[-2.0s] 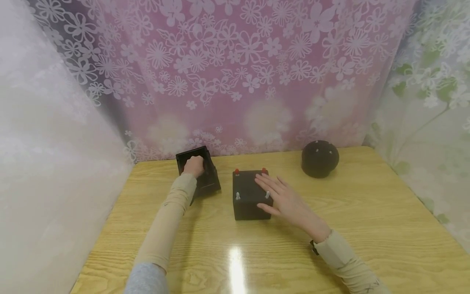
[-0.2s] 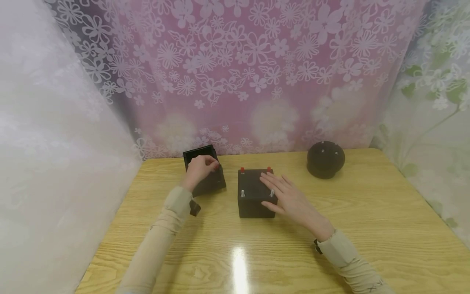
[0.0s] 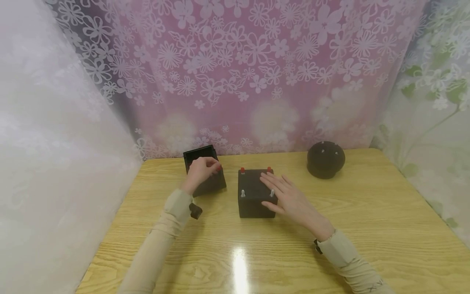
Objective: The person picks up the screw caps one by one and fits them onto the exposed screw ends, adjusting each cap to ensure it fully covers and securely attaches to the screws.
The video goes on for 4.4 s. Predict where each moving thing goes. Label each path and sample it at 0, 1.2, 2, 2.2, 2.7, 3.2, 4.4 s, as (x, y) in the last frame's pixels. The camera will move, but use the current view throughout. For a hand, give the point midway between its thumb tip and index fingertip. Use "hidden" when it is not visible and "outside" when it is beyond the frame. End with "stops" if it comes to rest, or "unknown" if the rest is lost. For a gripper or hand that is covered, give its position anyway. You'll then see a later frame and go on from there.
red screw cap: (219, 167) (239, 183) (242, 188) stops
left hand: (226, 165) (246, 178) (248, 185) (248, 186) (249, 188) (249, 191) (220, 157)

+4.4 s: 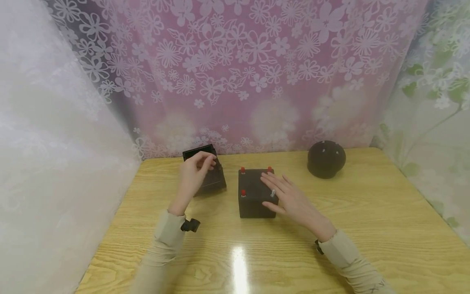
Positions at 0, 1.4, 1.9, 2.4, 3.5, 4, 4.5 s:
left hand: (220, 157) (213, 155) (211, 161) (212, 163) stops

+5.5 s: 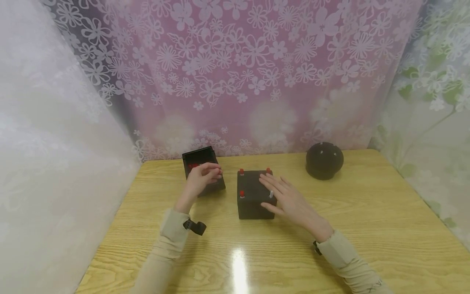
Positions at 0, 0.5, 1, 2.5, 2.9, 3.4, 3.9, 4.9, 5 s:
red screw cap: (220, 172) (226, 172) (235, 172) (267, 182) (272, 187) (272, 190) (272, 191) hidden hidden
left hand: (226, 168) (232, 170) (241, 169) (273, 181) (277, 183) (278, 186) (278, 187) stops

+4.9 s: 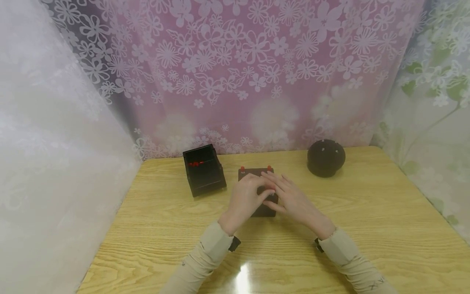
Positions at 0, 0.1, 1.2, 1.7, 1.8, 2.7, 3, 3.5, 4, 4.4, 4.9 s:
left hand: (280, 188) (280, 188) (253, 179) (252, 188) (252, 189) (251, 189) (250, 189) (250, 189) (250, 186) (251, 184) (250, 181)

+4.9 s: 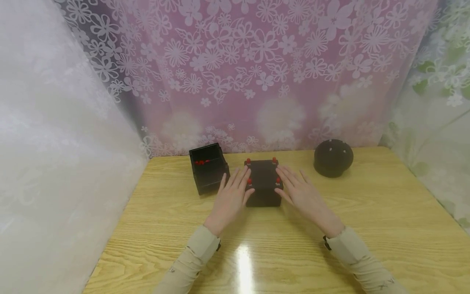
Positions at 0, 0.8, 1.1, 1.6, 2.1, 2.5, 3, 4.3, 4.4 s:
black cube with screws: (263, 183) (262, 178) (261, 176) (261, 172) (260, 169) (259, 166) (258, 163) stops
red screw cap: (250, 181) (248, 176) (249, 172) (248, 169) (248, 166) (247, 162) (247, 159) stops
red screw cap: (278, 180) (277, 175) (276, 171) (275, 168) (274, 164) (273, 161) (272, 158) stops
right hand: (280, 180) (279, 174) (278, 171) (278, 169) (277, 165) (276, 162) (275, 158) (285, 161) (287, 163)

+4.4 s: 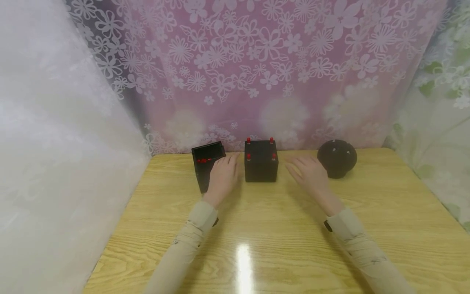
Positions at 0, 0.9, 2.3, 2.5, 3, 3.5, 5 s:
black round object with screws: (337, 158) (337, 158) (337, 159) (339, 159) (339, 159) (336, 160) (326, 169)
left hand: (244, 158) (280, 158) (331, 148) (334, 150) (337, 151) (333, 153) (322, 162)
right hand: (291, 163) (320, 168) (352, 149) (353, 149) (354, 151) (350, 152) (339, 161)

